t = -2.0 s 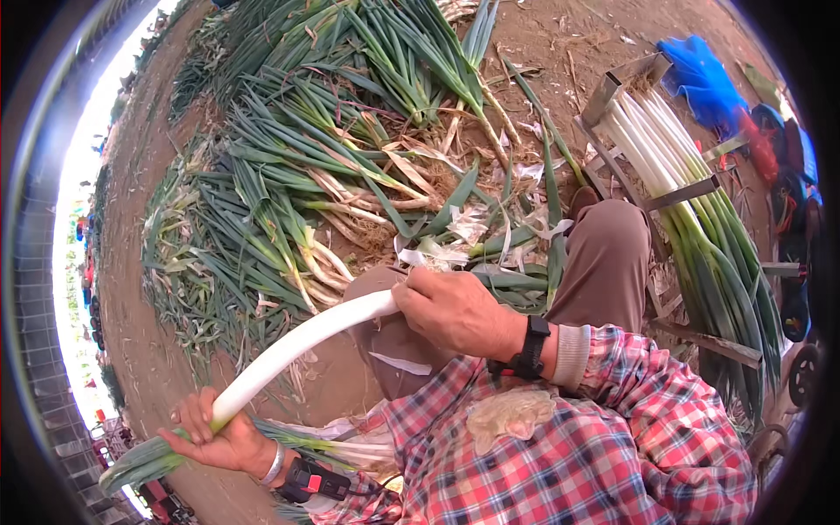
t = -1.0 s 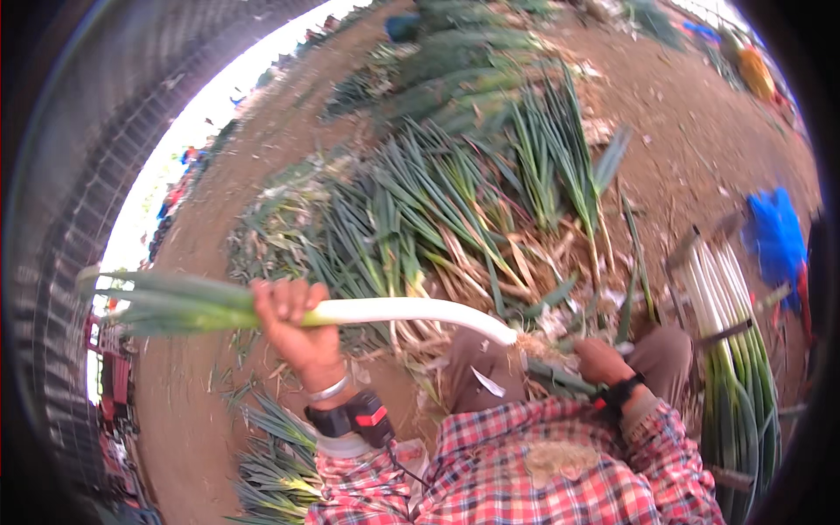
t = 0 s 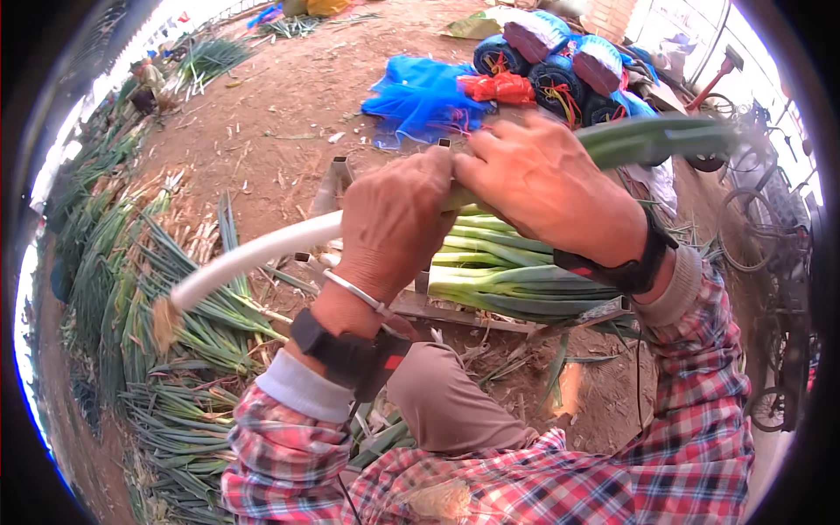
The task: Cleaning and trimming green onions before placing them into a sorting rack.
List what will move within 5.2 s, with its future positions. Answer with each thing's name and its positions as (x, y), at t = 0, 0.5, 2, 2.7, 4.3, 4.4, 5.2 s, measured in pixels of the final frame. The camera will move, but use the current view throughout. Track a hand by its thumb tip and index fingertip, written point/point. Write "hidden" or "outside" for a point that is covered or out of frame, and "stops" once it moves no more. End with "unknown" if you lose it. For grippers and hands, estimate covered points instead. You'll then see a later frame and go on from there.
green onion with curved white stalk: (440, 199) (481, 269) (468, 278) hidden hidden hidden hidden
green onion with straight stalk: (243, 319) (243, 319) (243, 319) (243, 319) (233, 473) (239, 476) (228, 471)
left hand: (448, 202)/(439, 170) (390, 308)/(382, 282) (377, 282)/(372, 267) (291, 460)/(286, 430) outside/(194, 511) outside/(197, 513) outside/(226, 515)
right hand: (490, 179)/(482, 167) (512, 278)/(505, 264) (505, 289)/(495, 252) (194, 307)/(201, 310) outside outside outside

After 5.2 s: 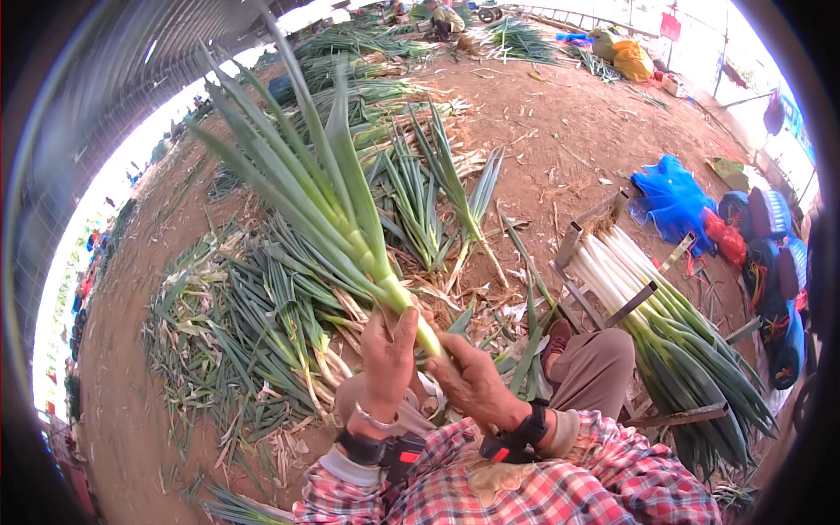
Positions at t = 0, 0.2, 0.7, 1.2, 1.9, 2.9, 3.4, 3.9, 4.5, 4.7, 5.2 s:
green onion with straight stalk: (391, 289) (392, 277) (411, 279) (405, 271) (379, 311) (211, 323) (336, 324) (333, 329) (254, 321) (234, 317) (289, 314)
left hand: (402, 299)/(405, 293) (381, 279)/(400, 284) (432, 298)/(440, 303) (404, 307)/(415, 302) (370, 270)/(399, 268) (169, 305)/(191, 287) (304, 292)/(315, 267) (305, 295)/(315, 272) (206, 285)/(216, 285) (193, 286)/(201, 285) (262, 301)/(259, 274)
right hand: (429, 363)/(427, 343) (437, 355)/(441, 330) (472, 351)/(444, 355) (460, 362)/(447, 364) (518, 338)/(510, 333) (524, 391)/(522, 380) (362, 368)/(367, 356) (419, 369)/(424, 361) (526, 427)/(525, 422) (527, 414)/(519, 396) (388, 397)/(378, 376)

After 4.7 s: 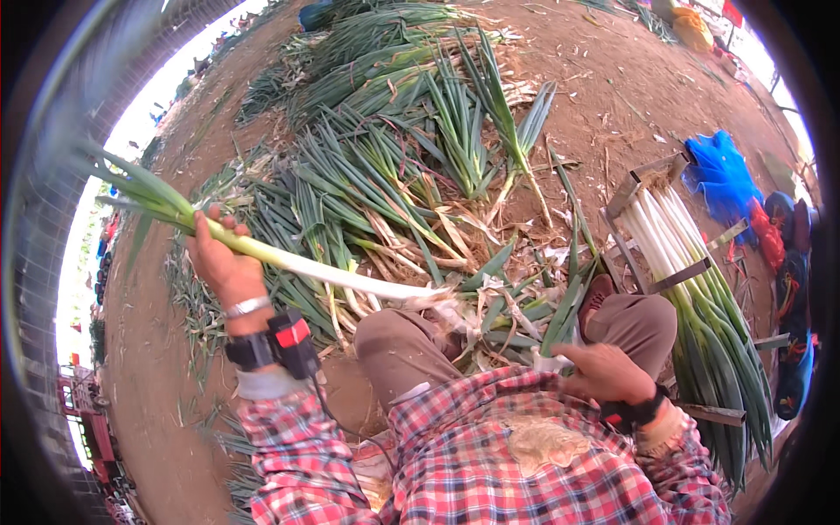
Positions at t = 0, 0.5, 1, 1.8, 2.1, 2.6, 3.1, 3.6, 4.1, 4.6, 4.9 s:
green onion with straight stalk: (247, 245) (309, 245) (350, 289) (376, 292) (370, 282) (384, 304) (305, 268) (290, 252) (240, 265) (258, 292) (263, 292)
left hand: (197, 215)/(207, 213) (270, 228)/(268, 195) (325, 247)/(349, 220) (354, 242)/(369, 222) (348, 235)/(364, 215) (368, 265)/(374, 243) (255, 224)/(278, 205) (238, 206)/(256, 191) (206, 249)/(223, 234) (231, 277)/(238, 270) (238, 277)/(240, 269)
right hand: (562, 374)/(557, 353) (419, 347)/(409, 320) (435, 376)/(435, 361) (450, 365)/(461, 360) (472, 344)/(479, 345) (454, 384)/(460, 374) (545, 378)/(548, 373) (486, 368)/(492, 345) (530, 382)/(528, 369) (436, 361)/(434, 345) (428, 342)/(432, 333)

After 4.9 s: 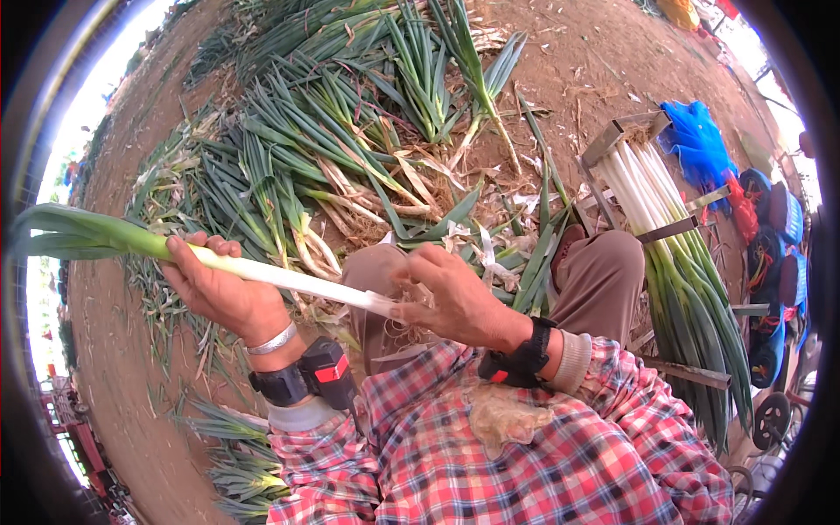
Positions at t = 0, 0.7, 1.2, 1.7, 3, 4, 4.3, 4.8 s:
green onion with straight stalk: (199, 255) (207, 258) (198, 273) (175, 272) (746, 190) (685, 250) (685, 244) hidden
left hand: (170, 239)/(174, 229) (182, 232)/(175, 229) (165, 264)/(168, 253) (123, 270)/(136, 250) (734, 200)/(742, 179) (649, 234)/(664, 217) (614, 232)/(624, 216) (321, 29)/(326, 10)
right hand: (399, 300)/(403, 289) (392, 310)/(397, 303) (426, 262)/(423, 267) (492, 299)/(491, 277) (780, 246)/(797, 220) (682, 263)/(683, 248) (687, 267)/(687, 251) (712, 235)/(713, 220)

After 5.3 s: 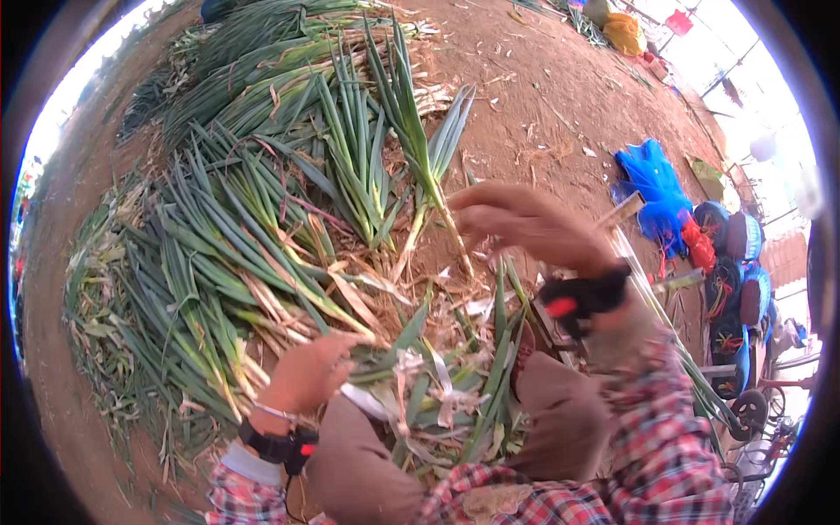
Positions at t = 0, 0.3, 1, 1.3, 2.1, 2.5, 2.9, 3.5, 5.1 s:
thick green onion with bent leaves: (371, 210) (371, 210) (378, 227) (390, 217) (556, 290) (536, 437) (450, 506) (452, 493) (455, 478)
left hand: (347, 369)/(347, 346) (332, 358)/(333, 342) (371, 307)/(369, 293) (376, 252)/(380, 257) (522, 406)/(508, 381) (480, 464)/(477, 418) (433, 484)/(413, 426) (448, 483)/(424, 431) (426, 427)/(445, 422)
right hand: (473, 216)/(457, 214) (383, 258)/(388, 245) (383, 284)/(397, 281) (389, 284)/(392, 287) (520, 419)/(519, 396) (540, 494)/(545, 476) outside/(472, 479) (435, 497)/(454, 461) (479, 520)/(467, 513)

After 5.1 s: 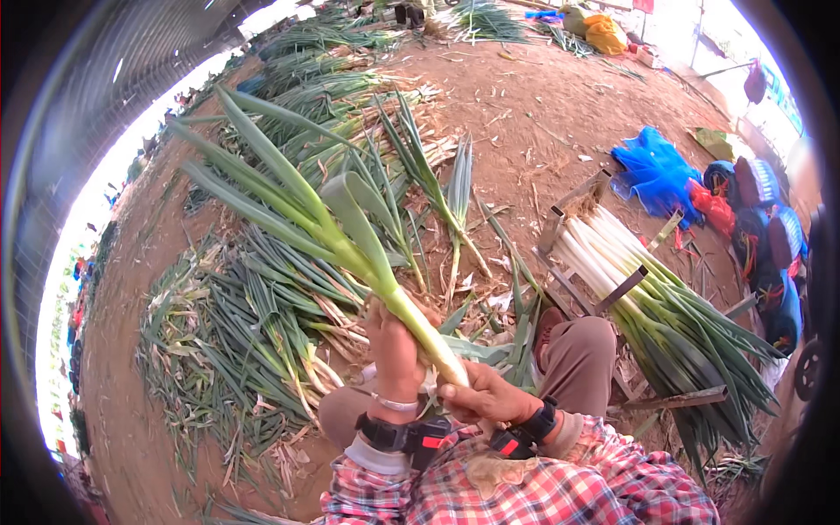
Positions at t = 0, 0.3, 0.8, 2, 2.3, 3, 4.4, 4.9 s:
thick green onion with bent leaves: (396, 299) (417, 275) (391, 308) (394, 312) (386, 317) (414, 315) (403, 328) (401, 324)
left hand: (393, 290)/(409, 295) (429, 374)/(413, 364) (384, 271)/(402, 259) (384, 300)/(392, 279) (369, 299)/(383, 279) (389, 296)/(409, 280) (392, 302)/(397, 292) (395, 301)/(376, 269)
right hand: (441, 381)/(438, 384) (472, 375)/(456, 389) (421, 352)/(423, 318) (432, 330)/(438, 330) (488, 329)/(492, 327) (471, 295)/(473, 293) (418, 383)/(432, 362) (414, 364)/(425, 350)

